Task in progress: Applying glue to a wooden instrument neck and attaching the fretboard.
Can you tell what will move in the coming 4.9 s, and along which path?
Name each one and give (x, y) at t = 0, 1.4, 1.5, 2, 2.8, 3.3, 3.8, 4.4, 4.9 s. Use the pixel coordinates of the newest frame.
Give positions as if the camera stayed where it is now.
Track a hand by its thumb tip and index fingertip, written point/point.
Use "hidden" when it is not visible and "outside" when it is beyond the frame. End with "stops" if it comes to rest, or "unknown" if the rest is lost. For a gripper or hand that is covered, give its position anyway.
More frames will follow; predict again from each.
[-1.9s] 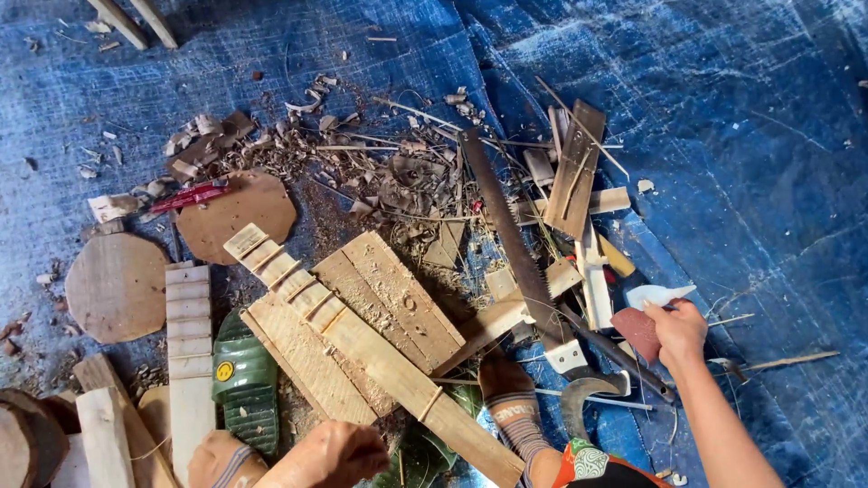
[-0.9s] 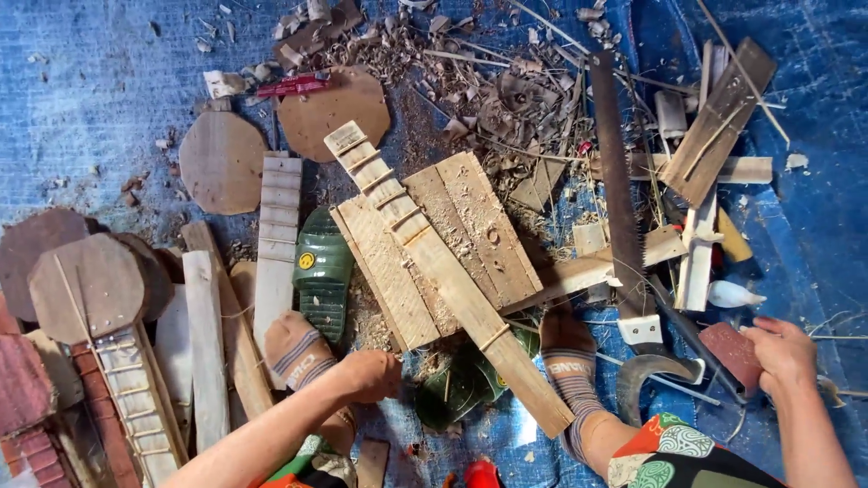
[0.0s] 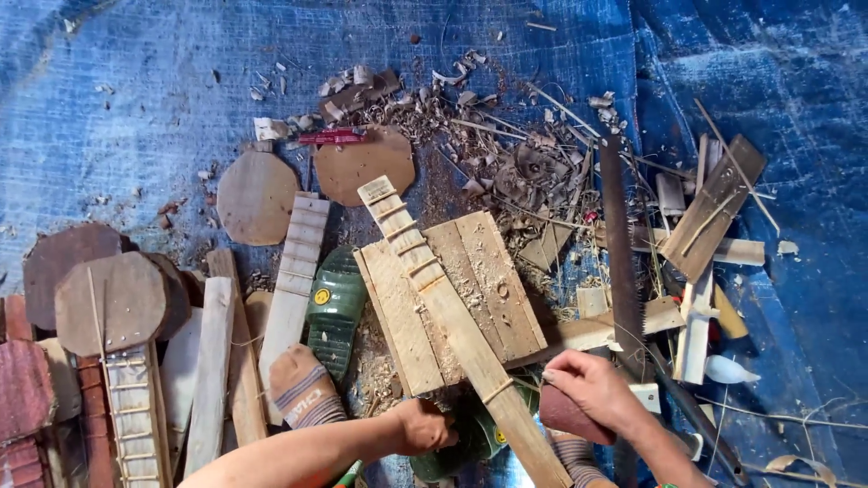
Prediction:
reddish-brown sandpaper: (572, 415) (468, 391) (471, 379) (492, 306) (480, 300) (475, 306) (471, 316) (468, 333) (465, 343)
pale wooden instrument neck with frets: (461, 333) (461, 333) (461, 333) (461, 333) (461, 333) (457, 331) (449, 333) stops
small thin wooden fret strip: hidden (427, 357) (433, 345) (441, 285) (435, 283) (434, 287) (433, 287) (434, 304) (437, 310)
left hand: (422, 417)/(414, 412) (423, 363)/(422, 360) (422, 361)/(421, 354) (416, 312)/(416, 303) (432, 296)/(425, 293) (429, 291)/(423, 301) (425, 297)/(420, 304) (427, 311)/(419, 313) (428, 315)/(421, 313)
right hand: (551, 379)/(547, 378) (444, 349)/(438, 350) (446, 343)/(440, 343) (461, 281)/(455, 279) (448, 276)/(442, 275) (446, 281)/(443, 276) (441, 286)/(439, 276) (435, 310)/(433, 296) (441, 315)/(438, 303)

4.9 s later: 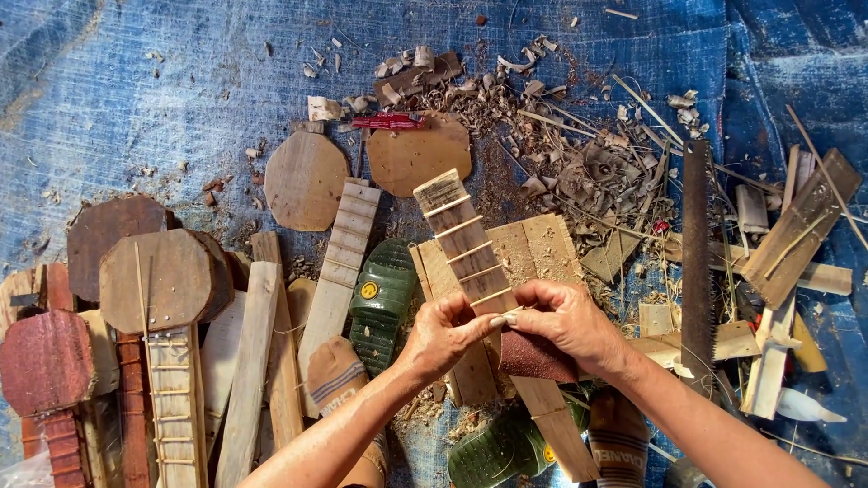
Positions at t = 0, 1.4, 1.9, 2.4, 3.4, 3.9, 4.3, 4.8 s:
white glue bottle: (807, 407) (807, 407) (807, 407) (807, 407) (807, 407) (807, 407) (793, 405) (835, 424)
reddish-brown sandpaper: (536, 357) (538, 361) (534, 366) (538, 363) (575, 337) (717, 445) (721, 417) (752, 429)
left hand: (495, 320)/(485, 316) (497, 329)/(494, 321) (502, 334)/(501, 320) (502, 327)/(498, 319) (500, 344)/(476, 312) (408, 344)/(408, 319) outside/(432, 457) outside
right hand: (511, 322)/(506, 308) (508, 327)/(503, 319) (509, 331)/(502, 321) (510, 326)/(503, 319) (560, 296)/(552, 282) (755, 423)/(763, 433) (750, 394)/(791, 385) (783, 396)/(798, 396)

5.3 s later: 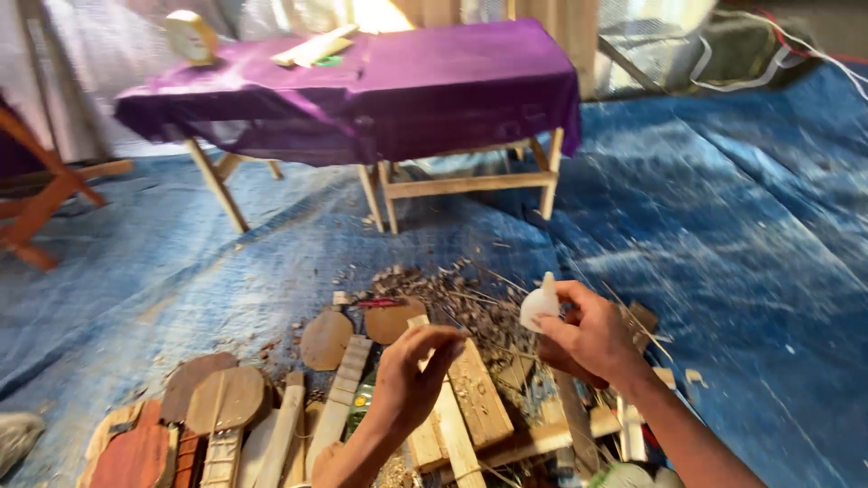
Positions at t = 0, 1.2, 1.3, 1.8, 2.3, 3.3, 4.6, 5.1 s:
white glue bottle: (540, 306) (420, 345) (421, 346) (430, 341) (591, 340) (707, 472) hidden hidden
reddish-brown sandpaper: (563, 361) (448, 380) (450, 383) (460, 378) (603, 388) outside (707, 450) outside
pale wooden instrument neck with frets: (450, 413) (450, 413) (450, 413) (450, 413) (450, 413) (450, 413) (450, 413) (471, 411)
left hand: (460, 348)/(461, 342) (420, 321)/(413, 308) (422, 322)/(416, 313) (430, 327)/(420, 307) (394, 338)/(383, 301) (388, 375)/(380, 331) (418, 325)/(400, 288) (395, 328)/(377, 292)
right hand: (542, 324)/(547, 297) (422, 363)/(428, 332) (422, 363)/(428, 334) (427, 356)/(432, 330) (594, 362)/(600, 337) (700, 483)/outside (712, 389)/(717, 370) outside/(497, 469)

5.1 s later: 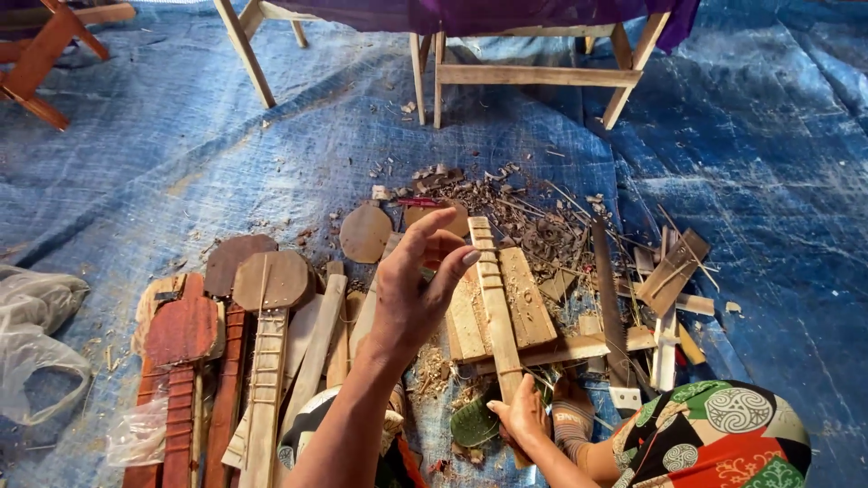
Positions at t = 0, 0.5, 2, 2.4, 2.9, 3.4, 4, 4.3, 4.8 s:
reddish-brown sandpaper: (510, 436) (500, 419) (495, 349) (500, 389) (492, 366) (497, 348) (534, 362) (533, 370) (502, 351)
pale wooden instrument neck with frets: (499, 328) (498, 307) (438, 274) (446, 271) stops
left hand: (475, 257)/(454, 210) (464, 257)/(445, 214) (334, 210)/(390, 187) (340, 210)/(382, 190) (350, 211)/(388, 190) stops
right hand: (491, 402)/(521, 383) (490, 384)/(507, 374) (476, 330)/(487, 294) (501, 357)/(508, 337) (512, 364)/(496, 335) (512, 349)/(508, 347) (541, 344)/(541, 341) (538, 336)/(523, 347) (492, 372)/(495, 344)

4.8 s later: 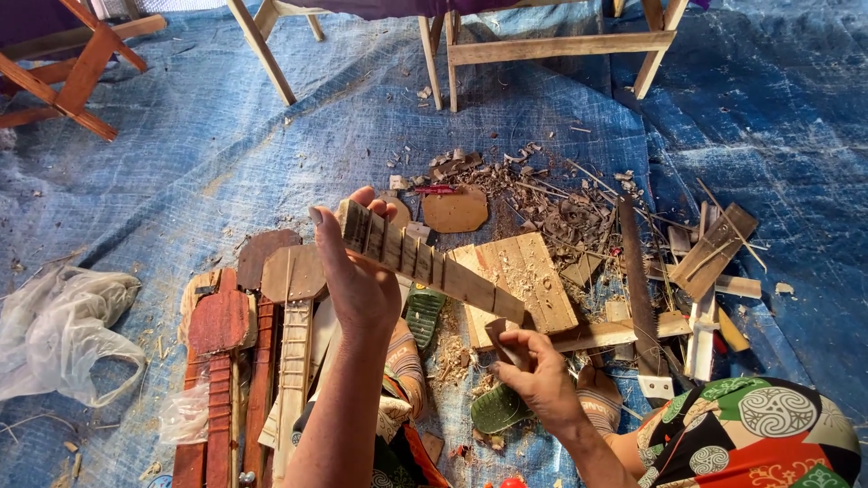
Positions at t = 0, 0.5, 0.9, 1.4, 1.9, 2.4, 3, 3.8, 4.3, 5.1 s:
reddish-brown sandpaper: (509, 344) (475, 282) (471, 273) (473, 275) (483, 287) (464, 288) (471, 299) (468, 287) (467, 288) (468, 279)
left hand: (322, 221)/(373, 194) (327, 224)/(377, 197) (320, 224)/(373, 196) (318, 224)/(369, 196) (310, 224)/(361, 196) (316, 225)/(366, 198) (308, 224)/(359, 196) (313, 227)/(365, 198) (298, 223)/(358, 194) (295, 222)/(352, 191)
right hand: (498, 367)/(502, 338) (472, 305)/(471, 292) (472, 292)/(466, 275) (475, 294)/(465, 275) (479, 301)/(471, 284) (457, 303)/(454, 288) (467, 313)/(463, 303) (465, 309)/(463, 294) (466, 304)/(457, 291) (466, 292)/(460, 281)

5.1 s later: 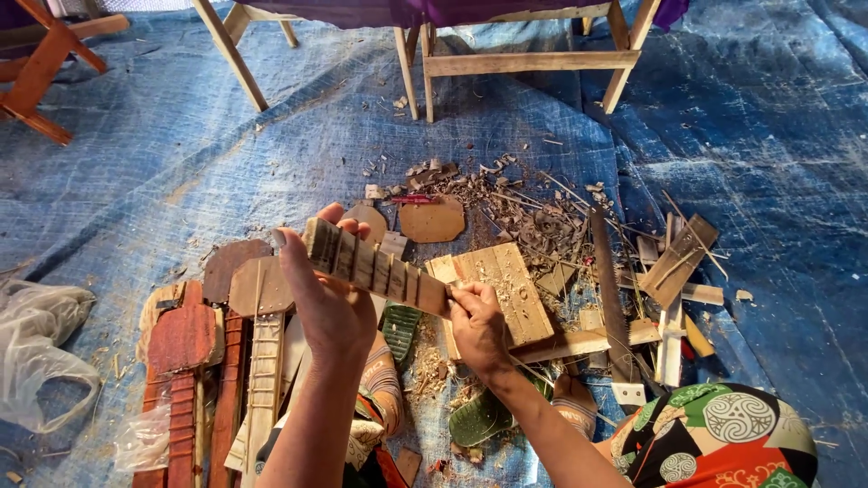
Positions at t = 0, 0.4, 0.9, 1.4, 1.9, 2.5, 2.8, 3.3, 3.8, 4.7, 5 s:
reddish-brown sandpaper: (452, 290) (454, 288) (437, 283) (448, 291) (450, 292) (440, 305) (438, 301) (506, 317) (488, 315) (478, 312) (485, 314)
right hand: (450, 304)/(444, 292) (452, 298)/(444, 288) (437, 295)/(427, 283) (447, 301)/(439, 289) (450, 304)/(441, 293) (438, 325)/(432, 318) (433, 320)/(429, 312) (502, 314)/(508, 306) (488, 317)/(485, 308) stops

